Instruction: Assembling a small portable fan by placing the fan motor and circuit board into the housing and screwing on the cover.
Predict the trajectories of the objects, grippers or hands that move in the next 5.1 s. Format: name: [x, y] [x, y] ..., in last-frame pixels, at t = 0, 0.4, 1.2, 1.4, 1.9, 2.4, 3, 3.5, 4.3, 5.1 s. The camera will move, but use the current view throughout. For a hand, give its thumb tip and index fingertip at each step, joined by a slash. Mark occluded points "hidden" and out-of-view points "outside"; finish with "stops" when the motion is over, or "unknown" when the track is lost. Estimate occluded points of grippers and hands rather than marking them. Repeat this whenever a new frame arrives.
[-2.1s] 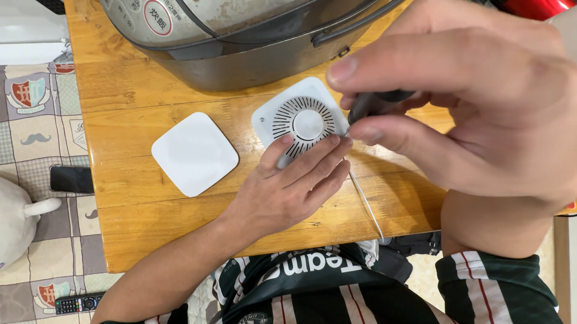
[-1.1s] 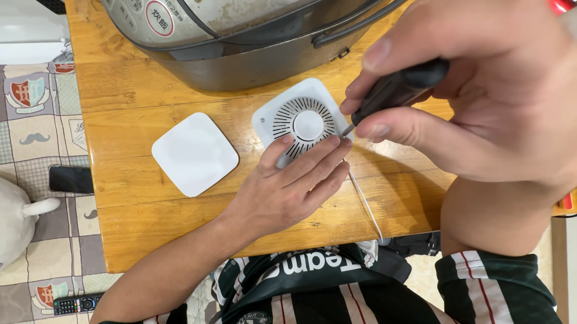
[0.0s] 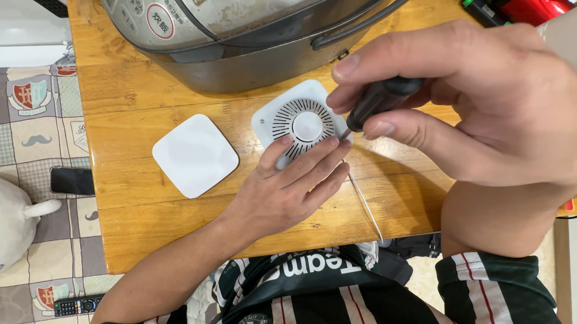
black-handled screwdriver: [377, 102] [372, 128] [376, 106] [375, 96] [387, 90] [375, 57] [394, 66] [398, 92] [495, 74] [548, 75]
left hand: [341, 174]/[339, 168] [341, 173]/[340, 168] [340, 172]/[338, 171] [340, 173]/[338, 168] [340, 174]/[338, 169] [340, 174]/[341, 167] [343, 172]/[343, 165] [342, 171]/[342, 160] [333, 120]/[334, 134] [329, 130]/[350, 132]
right hand: [381, 96]/[376, 18] [373, 102]/[368, 24] [377, 103]/[371, 28] [375, 101]/[368, 21] [379, 98]/[374, 19] [367, 76]/[353, 4] [402, 85]/[376, 19] [400, 97]/[376, 33] [437, 134]/[413, 63] [479, 148]/[471, 72]

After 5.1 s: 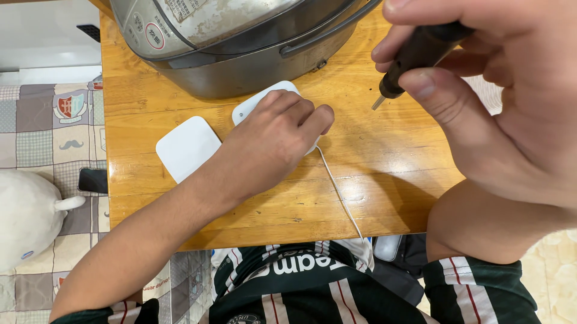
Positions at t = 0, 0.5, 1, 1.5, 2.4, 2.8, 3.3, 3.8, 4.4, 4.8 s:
black-handled screwdriver: [415, 56] [416, 55] [414, 55] [408, 59] [357, 114] [339, 111] [335, 107] [347, 109] [334, 110] [349, 115]
left hand: [299, 124]/[315, 125] [298, 127]/[312, 127] [308, 127]/[307, 134] [301, 128]/[306, 136] [309, 129]/[309, 121] [287, 133]/[309, 124] [284, 138]/[311, 130] [280, 141]/[317, 131] [287, 141]/[322, 128] [286, 139]/[320, 131]
right hand: [380, 119]/[362, 57] [389, 125]/[376, 65] [386, 129]/[375, 68] [382, 133]/[373, 73] [350, 133]/[338, 85] [335, 129]/[329, 86] [328, 135]/[324, 85] [318, 133]/[349, 99] [304, 133]/[329, 91] [331, 130]/[344, 114]

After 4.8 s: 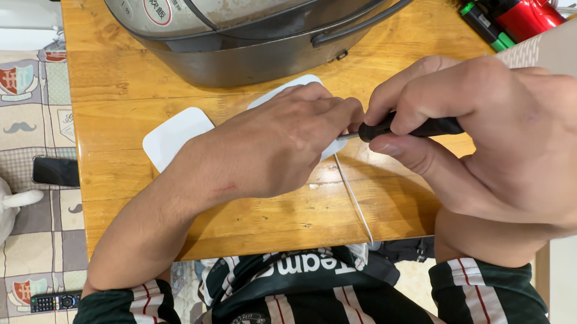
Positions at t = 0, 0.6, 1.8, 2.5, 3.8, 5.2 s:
black-handled screwdriver: [410, 127] [399, 126] hidden [373, 137] [387, 117] [380, 112]
left hand: [311, 142]/[350, 135] [316, 142]/[349, 138] [318, 144]/[345, 151] [316, 146]/[351, 139] [318, 143]/[354, 142] [313, 146]/[348, 143]
right hand: [382, 142]/[405, 126] [369, 143]/[372, 134] [342, 151]/[339, 113] [353, 146]/[356, 114] [368, 138]/[378, 90] [371, 132]/[383, 88]

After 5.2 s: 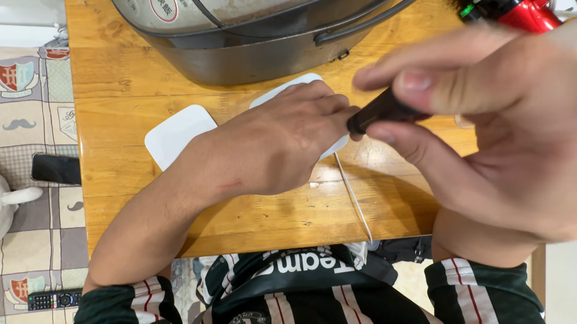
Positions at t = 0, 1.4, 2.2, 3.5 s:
black-handled screwdriver: [383, 109] [399, 97] [402, 89] [380, 131]
right hand: [373, 129]/[386, 85] [389, 110]/[417, 76] [369, 109]/[429, 73] [361, 132]/[372, 145]

